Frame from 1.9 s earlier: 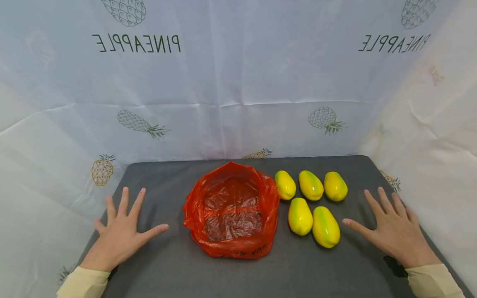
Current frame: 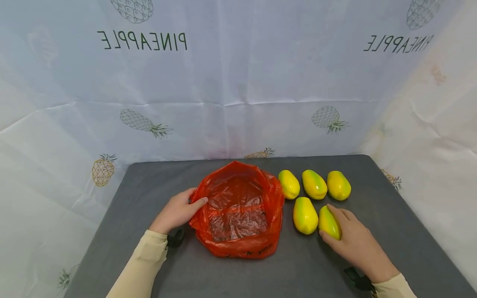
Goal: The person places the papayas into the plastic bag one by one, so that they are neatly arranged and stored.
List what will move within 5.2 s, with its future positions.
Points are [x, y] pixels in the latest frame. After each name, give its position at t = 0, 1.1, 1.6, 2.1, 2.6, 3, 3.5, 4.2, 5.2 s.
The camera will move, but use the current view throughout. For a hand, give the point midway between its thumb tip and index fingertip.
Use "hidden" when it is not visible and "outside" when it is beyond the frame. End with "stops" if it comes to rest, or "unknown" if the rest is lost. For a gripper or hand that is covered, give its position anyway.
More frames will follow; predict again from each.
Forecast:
yellow-green papaya: [330, 223] [285, 186] [249, 185] [225, 190] [224, 190] [222, 191] [222, 192] [227, 192] [227, 192]
right hand: [325, 221] [280, 183] [242, 185] [219, 192] [217, 192] [215, 193] [215, 193] [260, 182] [345, 176]

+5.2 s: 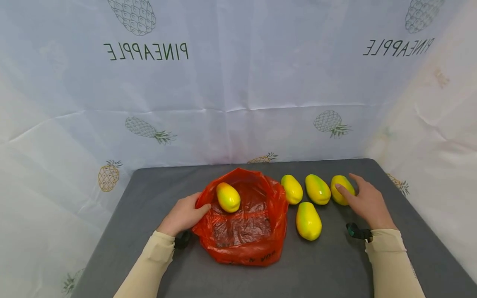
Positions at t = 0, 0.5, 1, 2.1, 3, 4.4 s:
yellow-green papaya: [342, 190] [342, 189] [341, 189] [333, 180] [257, 182] [218, 224]
right hand: [348, 181] [343, 183] [342, 184] [332, 176] [252, 182] [212, 227]

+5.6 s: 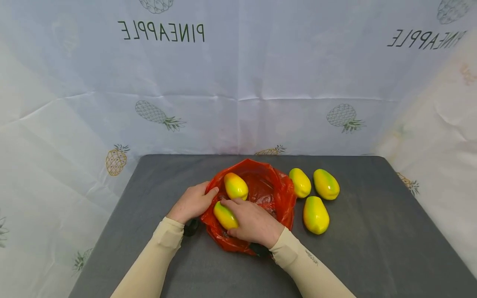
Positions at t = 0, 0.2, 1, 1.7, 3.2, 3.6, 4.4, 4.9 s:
yellow-green papaya: [316, 215] [316, 215] [316, 215] [316, 214] [309, 188] [292, 182] [261, 182] [254, 181]
right hand: [222, 219] [223, 219] [304, 204] [311, 209] [305, 186] [287, 179] [256, 182] [249, 181]

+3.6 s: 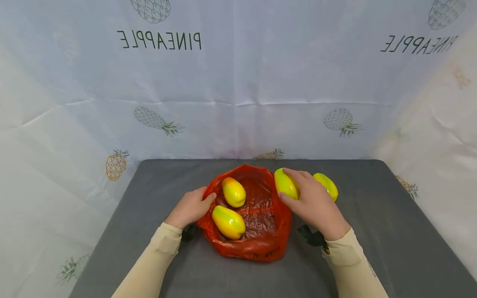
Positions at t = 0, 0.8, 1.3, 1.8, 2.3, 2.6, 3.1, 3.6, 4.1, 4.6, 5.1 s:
yellow-green papaya: [288, 185] [258, 185] [251, 185] [246, 185] [246, 185] [247, 185] [253, 186] stops
right hand: [282, 183] [252, 185] [246, 185] [242, 185] [242, 185] [243, 186] [288, 178] [318, 177] [323, 180] [324, 182] [327, 184]

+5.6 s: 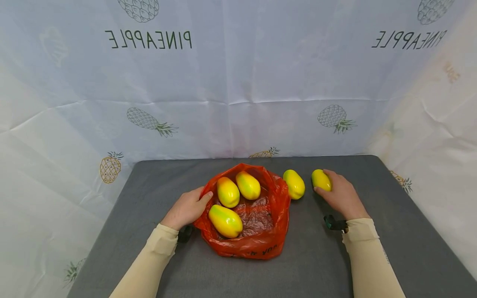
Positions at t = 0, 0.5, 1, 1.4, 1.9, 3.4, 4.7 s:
yellow-green papaya: [321, 182] [324, 179] [315, 175] [297, 178] [272, 192] [249, 220] [250, 222]
right hand: [323, 181] [324, 178] [313, 173] [295, 178] [267, 192] [246, 222] [262, 198]

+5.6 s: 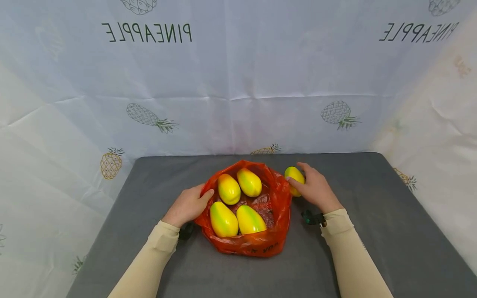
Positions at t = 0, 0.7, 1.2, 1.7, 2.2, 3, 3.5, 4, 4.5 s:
yellow-green papaya: [294, 180] [294, 179] [295, 179] [296, 180] [301, 177] [293, 175] [277, 181] [266, 188] [260, 193]
right hand: [294, 172] [293, 175] [293, 175] [294, 176] [299, 172] [289, 169] [270, 179] [258, 186] [253, 193]

